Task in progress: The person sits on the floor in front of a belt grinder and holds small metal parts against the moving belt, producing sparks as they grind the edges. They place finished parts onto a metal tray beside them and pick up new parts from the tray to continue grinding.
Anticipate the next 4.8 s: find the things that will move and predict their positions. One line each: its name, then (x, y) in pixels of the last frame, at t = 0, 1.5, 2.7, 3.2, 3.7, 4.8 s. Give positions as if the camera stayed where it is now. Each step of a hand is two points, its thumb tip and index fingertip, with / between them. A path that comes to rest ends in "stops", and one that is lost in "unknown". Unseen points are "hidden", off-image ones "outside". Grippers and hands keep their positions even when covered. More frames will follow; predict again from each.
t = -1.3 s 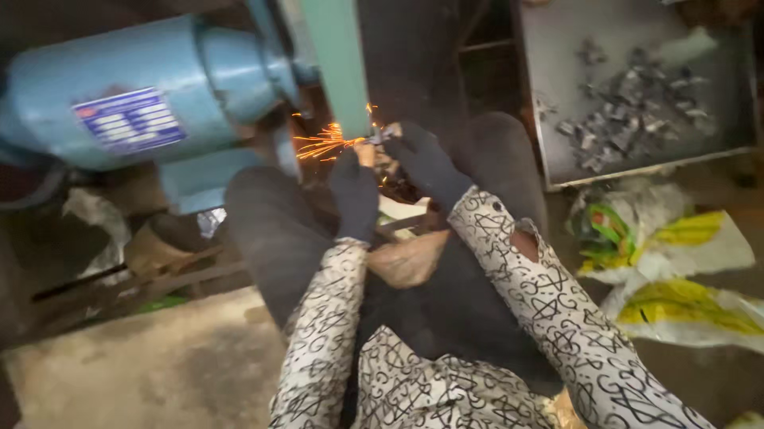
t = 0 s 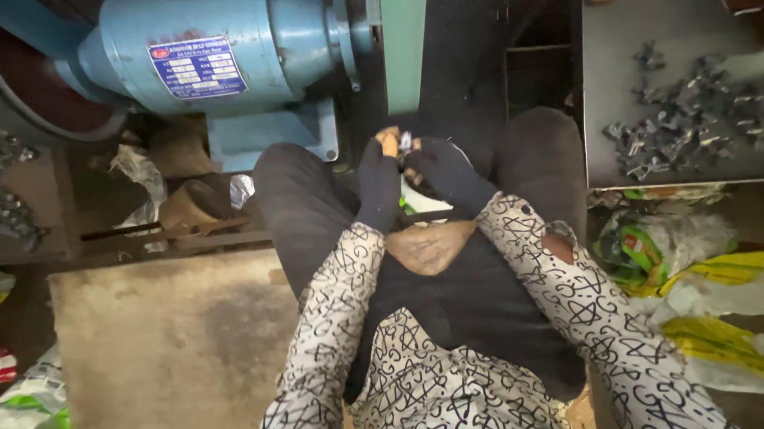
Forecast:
small metal part: (405, 142) (413, 138) (410, 139) (426, 125) hidden hidden
left hand: (388, 134)/(395, 126) (406, 141)/(415, 133) (403, 147)/(401, 130) (411, 142)/(413, 137) (443, 193)/(434, 191) (395, 137)/(400, 129)
right hand: (408, 158)/(404, 162) (419, 153)/(414, 160) (424, 144)/(417, 151) (436, 125)/(425, 131) (597, 133)/(605, 107) (410, 140)/(401, 134)

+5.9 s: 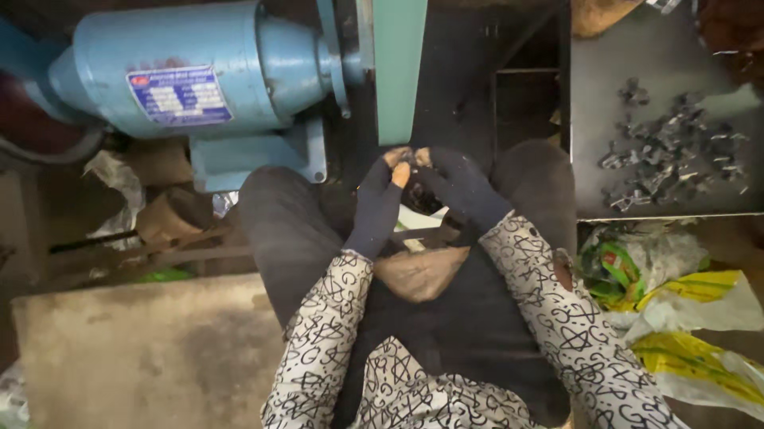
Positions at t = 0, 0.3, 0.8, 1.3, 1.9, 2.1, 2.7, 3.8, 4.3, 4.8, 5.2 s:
left hand: (403, 167)/(409, 158) (391, 162)/(396, 152) (404, 161)/(408, 154) (393, 173)/(390, 154) (401, 156)/(398, 162) (404, 165)/(403, 164) (428, 211)/(414, 200) (423, 208)/(409, 199) (433, 205)/(421, 192) (430, 205)/(419, 192) (426, 209)/(417, 196)
right hand: (416, 171)/(413, 167) (413, 167)/(409, 163) (427, 157)/(425, 158) (419, 168)/(410, 179) (424, 150)/(418, 149) (431, 159)/(425, 153) (602, 139)/(619, 120) (597, 130)/(622, 110) (641, 127)/(676, 117) (577, 157)/(590, 158) (586, 156)/(606, 147)

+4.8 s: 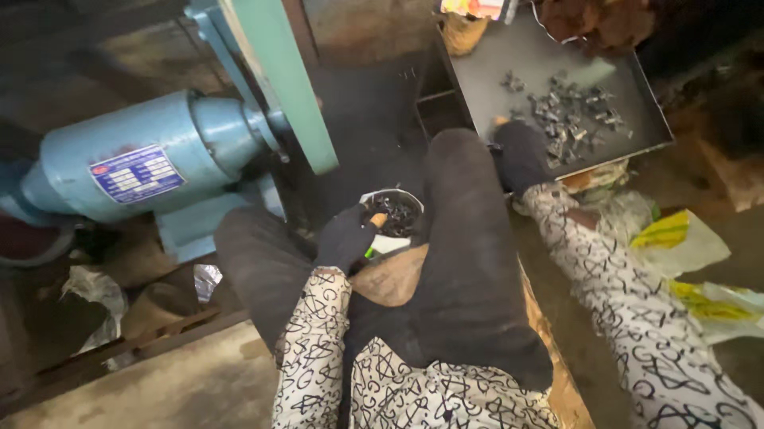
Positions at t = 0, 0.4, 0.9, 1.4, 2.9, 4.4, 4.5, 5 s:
small metal part: hidden hidden hidden (332, 181) (338, 181) (350, 177) (348, 172) hidden
left hand: (378, 218)/(368, 211) (377, 223)/(369, 216) (325, 192)/(331, 181) (331, 194)/(336, 189) (331, 186)/(339, 182) (338, 191)/(341, 187) (339, 193)/(337, 189) (386, 226)/(374, 223)
right hand: (486, 144)/(497, 142) (491, 141)/(503, 130) (353, 190)/(350, 193) (340, 190)/(334, 191) (344, 183)/(342, 185) (351, 179)/(349, 184) (351, 173)/(348, 178) (503, 138)/(500, 132)

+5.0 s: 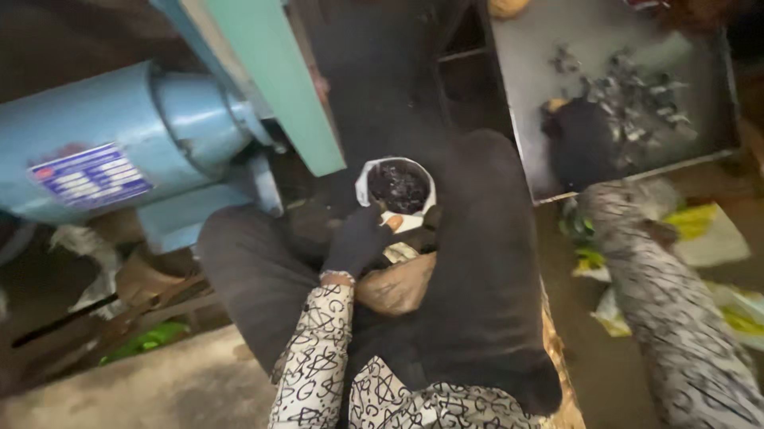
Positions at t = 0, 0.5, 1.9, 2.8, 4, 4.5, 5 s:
small metal part: hidden (342, 203) (353, 175) (370, 170) hidden hidden hidden
left hand: (397, 218)/(383, 211) (329, 182)/(341, 174) (348, 185)/(353, 174) (357, 174)/(362, 171) (393, 218)/(376, 198) (343, 191)/(347, 177) (340, 181)/(344, 181)
right hand: (545, 124)/(542, 115) (366, 205)/(364, 206) (362, 189)/(358, 184) (381, 173)/(373, 160) (535, 96)/(547, 82) (355, 196)/(356, 196) (350, 181)/(349, 184)

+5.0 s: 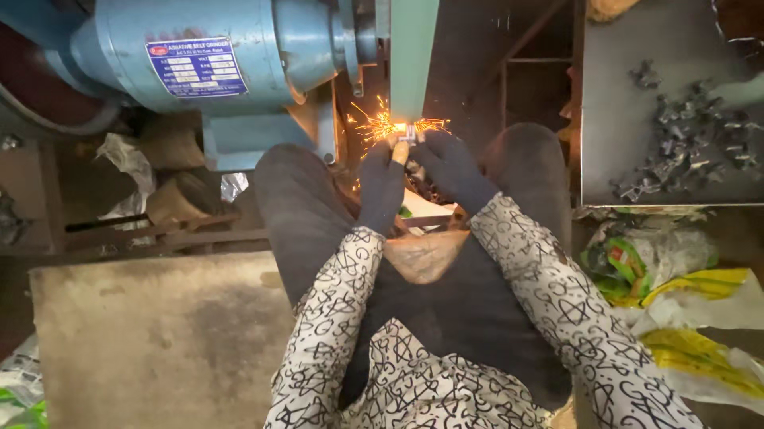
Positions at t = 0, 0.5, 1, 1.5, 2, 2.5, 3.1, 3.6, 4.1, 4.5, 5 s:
small metal part: (408, 133) (412, 138) (413, 140) (414, 132) (421, 153) (416, 132) hidden hidden hidden hidden hidden
small metal part: (645, 75) (645, 75) (645, 75) (645, 75) (645, 75) (645, 75) hidden hidden hidden (405, 131) (411, 138)
left hand: (402, 142)/(404, 145) (405, 146)/(407, 141) (409, 150)/(414, 137) (404, 138)/(408, 145) (410, 151)/(410, 141) (402, 140)/(398, 143) (435, 198)/(426, 187) (404, 164)/(412, 164) (409, 156)/(409, 144) (401, 146)/(407, 139) (404, 149)/(406, 142)
right hand: (411, 145)/(408, 150) (420, 146)/(415, 147) (425, 149)/(423, 149) (424, 136)/(426, 133) (434, 165)/(425, 154) (420, 138)/(420, 140) (602, 86)/(619, 80) (412, 157)/(407, 144) (403, 180)/(401, 187) (411, 145)/(407, 146) (419, 154)/(409, 146)

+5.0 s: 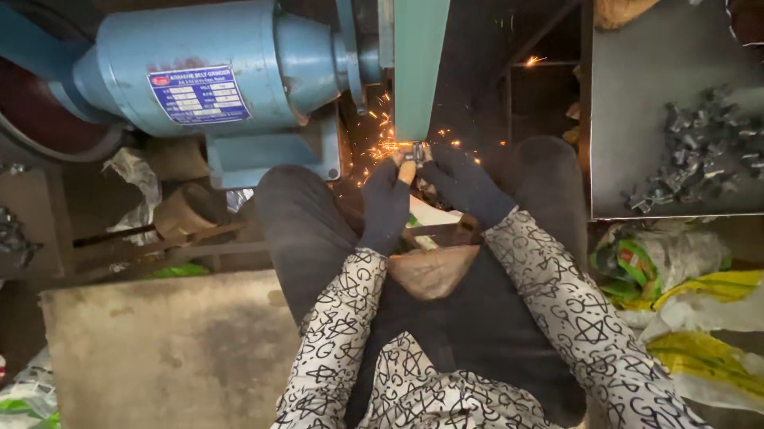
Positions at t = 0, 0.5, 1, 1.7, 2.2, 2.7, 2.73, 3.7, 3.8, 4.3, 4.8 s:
small metal part: (417, 153) (425, 156) (419, 146) (422, 170) (440, 144) hidden hidden hidden hidden hidden hidden
left hand: (410, 165)/(412, 157) (418, 161)/(421, 153) (407, 149)/(410, 156) (408, 163)/(403, 149) (406, 167)/(407, 157) (447, 208)/(443, 187) (448, 206)/(444, 188) (406, 155)/(406, 155) (407, 155)/(408, 161) (418, 158)/(418, 163) (407, 156)/(413, 150)
right hand: (425, 170)/(415, 161) (432, 167)/(426, 161) (428, 148)/(427, 146) (426, 165)/(419, 169) (439, 152)/(431, 141) (642, 119)/(656, 109) (638, 113)/(654, 102) (416, 160)/(413, 162) (414, 160)/(411, 165) (428, 154)/(420, 152) (425, 161)/(420, 163)

